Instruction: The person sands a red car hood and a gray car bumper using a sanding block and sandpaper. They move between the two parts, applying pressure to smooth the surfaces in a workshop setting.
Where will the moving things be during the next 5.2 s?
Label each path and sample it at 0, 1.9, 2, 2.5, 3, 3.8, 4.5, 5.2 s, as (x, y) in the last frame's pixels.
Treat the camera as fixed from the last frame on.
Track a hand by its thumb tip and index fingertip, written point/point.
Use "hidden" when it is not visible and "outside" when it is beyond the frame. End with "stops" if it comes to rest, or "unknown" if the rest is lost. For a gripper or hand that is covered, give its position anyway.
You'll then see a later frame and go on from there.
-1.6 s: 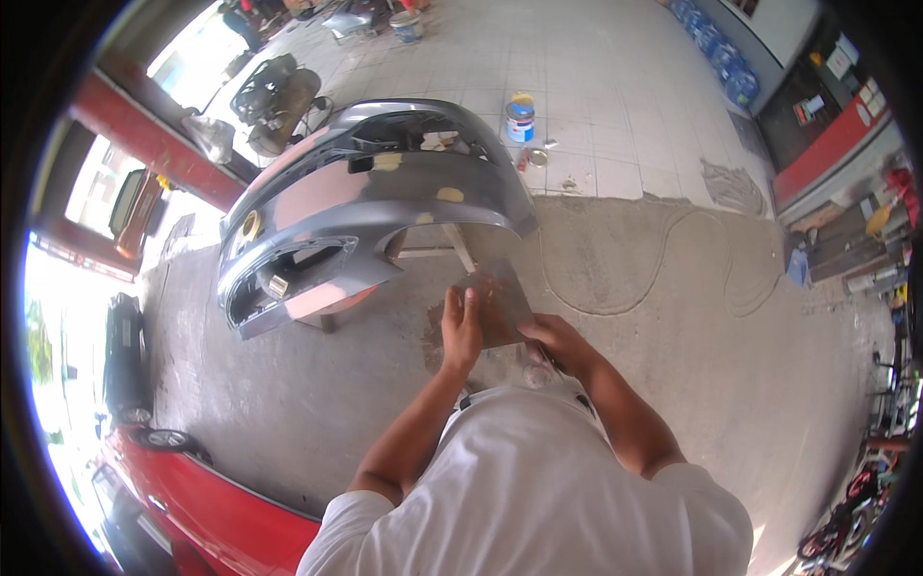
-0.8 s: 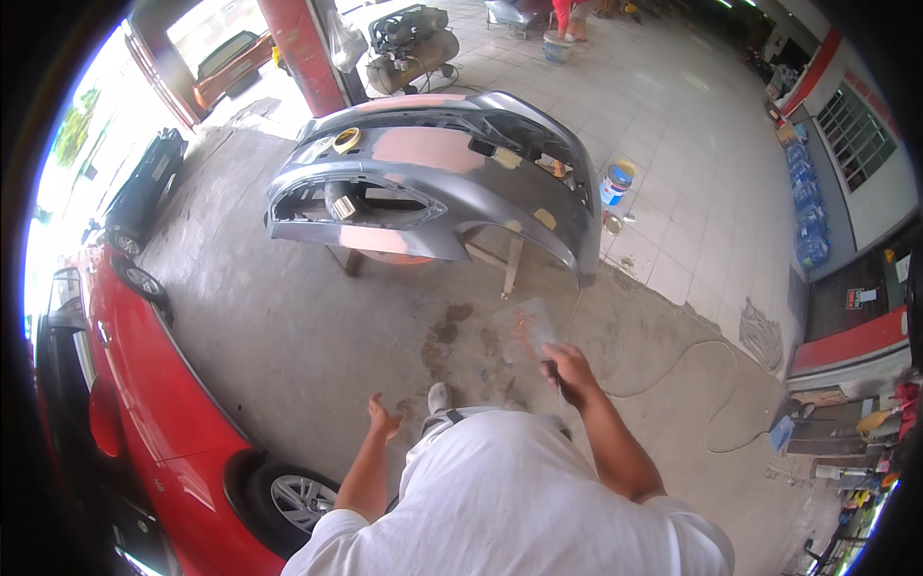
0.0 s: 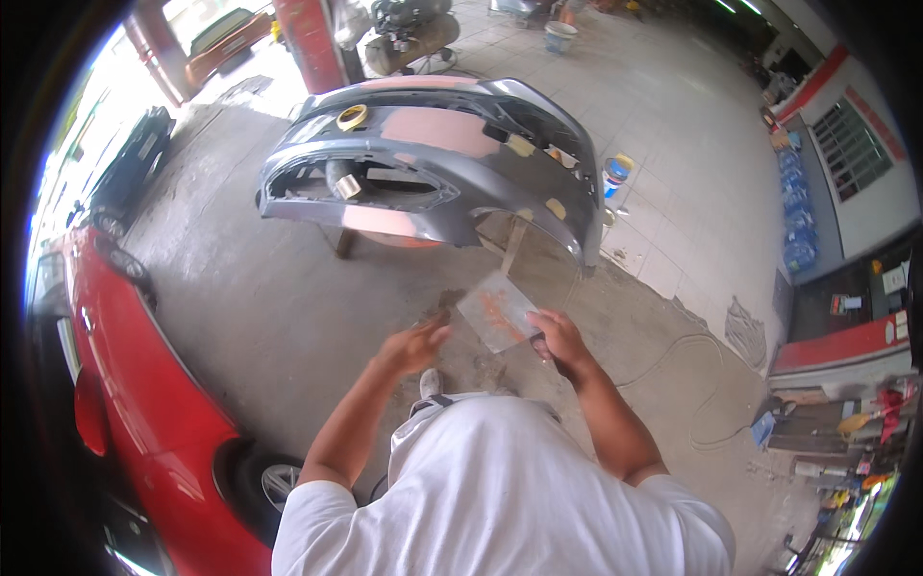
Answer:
orange-stained metal putty spreader: (498, 311) (636, 147) (632, 145) (623, 160) (612, 262) (617, 181) (574, 210) (509, 255)
plain gray metal putty spreader: (547, 360) (658, 195) (654, 193) (647, 214) (644, 321) (652, 226) (609, 243) (550, 267)
left hand: (443, 356)/(428, 338) (433, 165)/(412, 151) (431, 165)/(404, 154) (489, 158)/(470, 137) (520, 233)/(517, 223) (487, 156)/(489, 156) (465, 289)/(463, 294) (431, 357)/(431, 370)
right hand: (529, 315)/(524, 326) (657, 154)/(653, 166) (653, 154)/(649, 166) (645, 169)/(639, 183) (634, 268)/(625, 281) (633, 187)/(628, 201) unknown

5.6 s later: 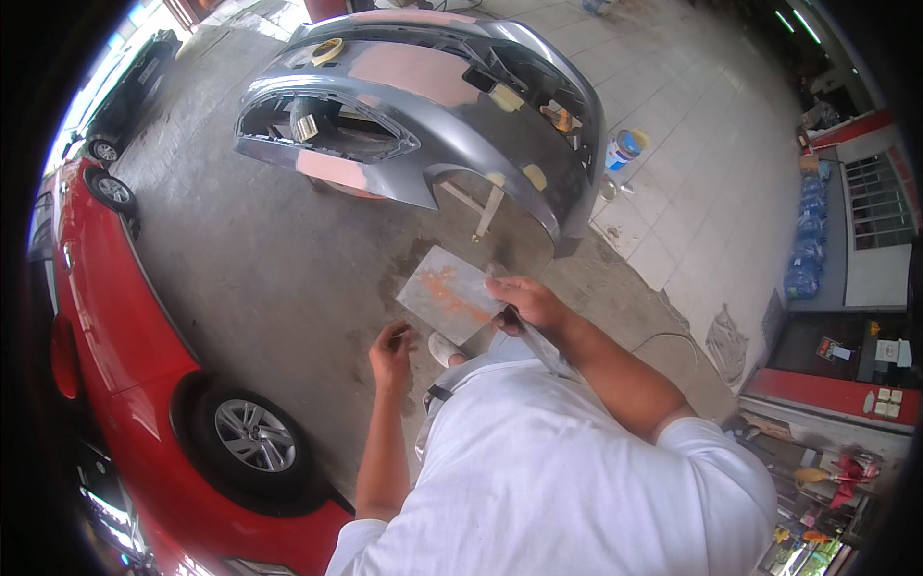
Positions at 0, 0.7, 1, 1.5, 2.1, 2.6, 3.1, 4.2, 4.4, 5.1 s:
orange-stained metal putty spreader: (450, 294) (523, 361) (677, 335) (631, 354) (614, 437) (532, 500) (477, 518) (483, 523) (487, 534) (498, 511)
plain gray metal putty spreader: (537, 343) (591, 383) (697, 369) (662, 419) (605, 485) (546, 518) (548, 522) (552, 522) (551, 535) (544, 486)
left hand: (404, 330)/(401, 333) (448, 288)/(446, 294) (426, 387)/(403, 388) (482, 459)/(477, 449) (607, 429)/(604, 414) (514, 483)/(526, 481) (422, 525)/(449, 517) (509, 549)/(484, 529) (514, 549)/(502, 527) (508, 521)/(481, 494)
right hand: (484, 282)/(484, 312) (543, 355)/(543, 344) (680, 331)/(676, 335) (643, 367)/(635, 364) (639, 442)/(615, 435) (550, 511)/(527, 484) (501, 533)/(500, 515) (499, 521)/(495, 514) (493, 532)/(494, 529) (527, 483)/(515, 470)

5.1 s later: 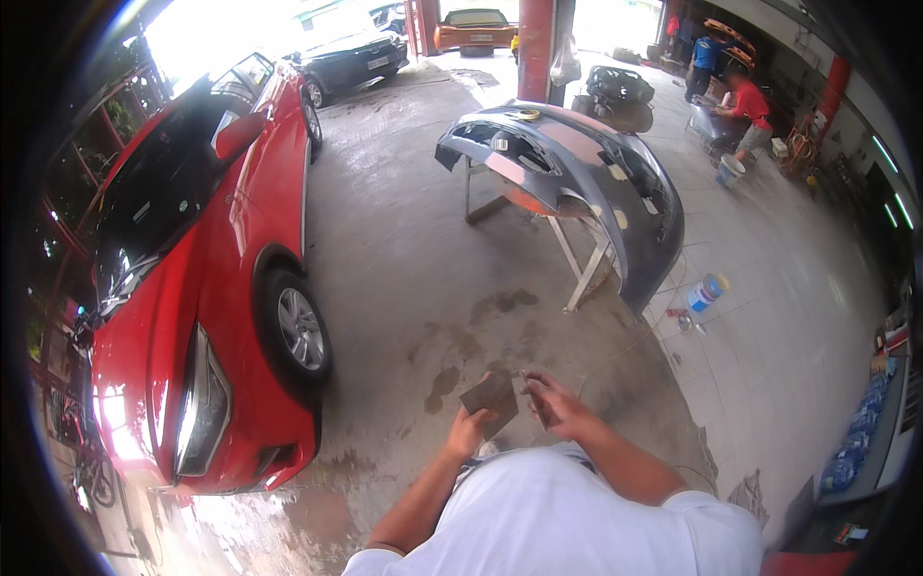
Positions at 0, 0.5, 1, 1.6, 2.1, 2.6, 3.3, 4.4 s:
orange-stained metal putty spreader: (490, 402) (497, 386) (388, 481) outside outside outside outside outside
plain gray metal putty spreader: (542, 408) (510, 393) (405, 446) outside (154, 447) (157, 467) (156, 463) (177, 479)
left hand: (493, 413)/(486, 377) (530, 435)/(496, 369) (395, 483)/(399, 477) outside outside outside outside outside
right hand: (533, 383)/(527, 376) (501, 376)/(486, 384) (398, 442)/(397, 429) outside/(282, 564) (150, 444)/(147, 433) (153, 463)/(148, 455) (155, 466)/(150, 459) (175, 480)/(173, 471)

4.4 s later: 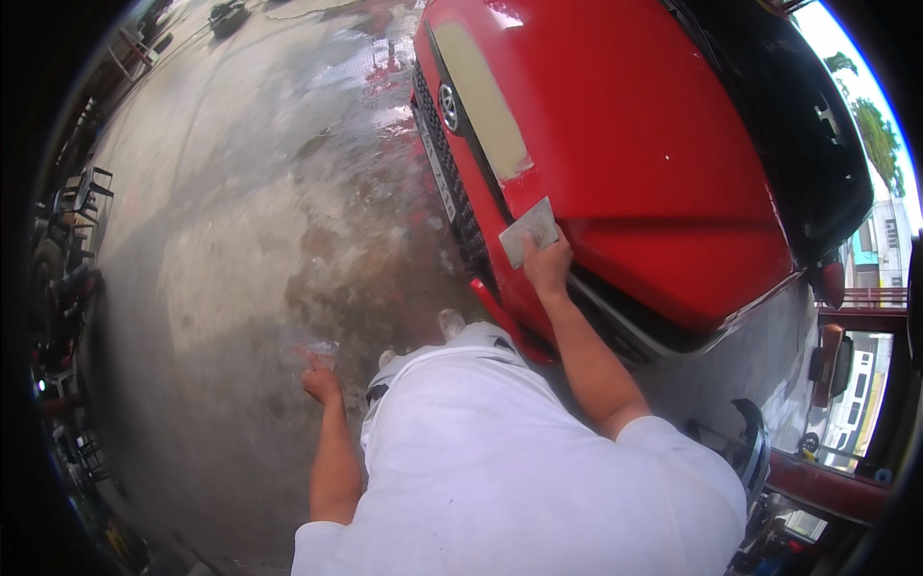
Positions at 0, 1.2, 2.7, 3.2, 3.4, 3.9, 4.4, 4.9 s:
orange-stained metal putty spreader: (313, 353) (332, 385) (462, 420) (558, 548) (559, 559) outside outside outside
plain gray metal putty spreader: (529, 233) (515, 202) (452, 470) (552, 555) (549, 565) outside outside outside
left hand: (312, 348)/(319, 368) (332, 384)/(334, 403) (444, 415)/(443, 424) (356, 471)/(354, 449) (399, 487)/(392, 474) outside outside outside
right hand: (528, 232)/(540, 222) (510, 202)/(519, 192) (470, 456)/(466, 441) (574, 552)/(569, 542) (571, 565)/(563, 553) outside outside outside

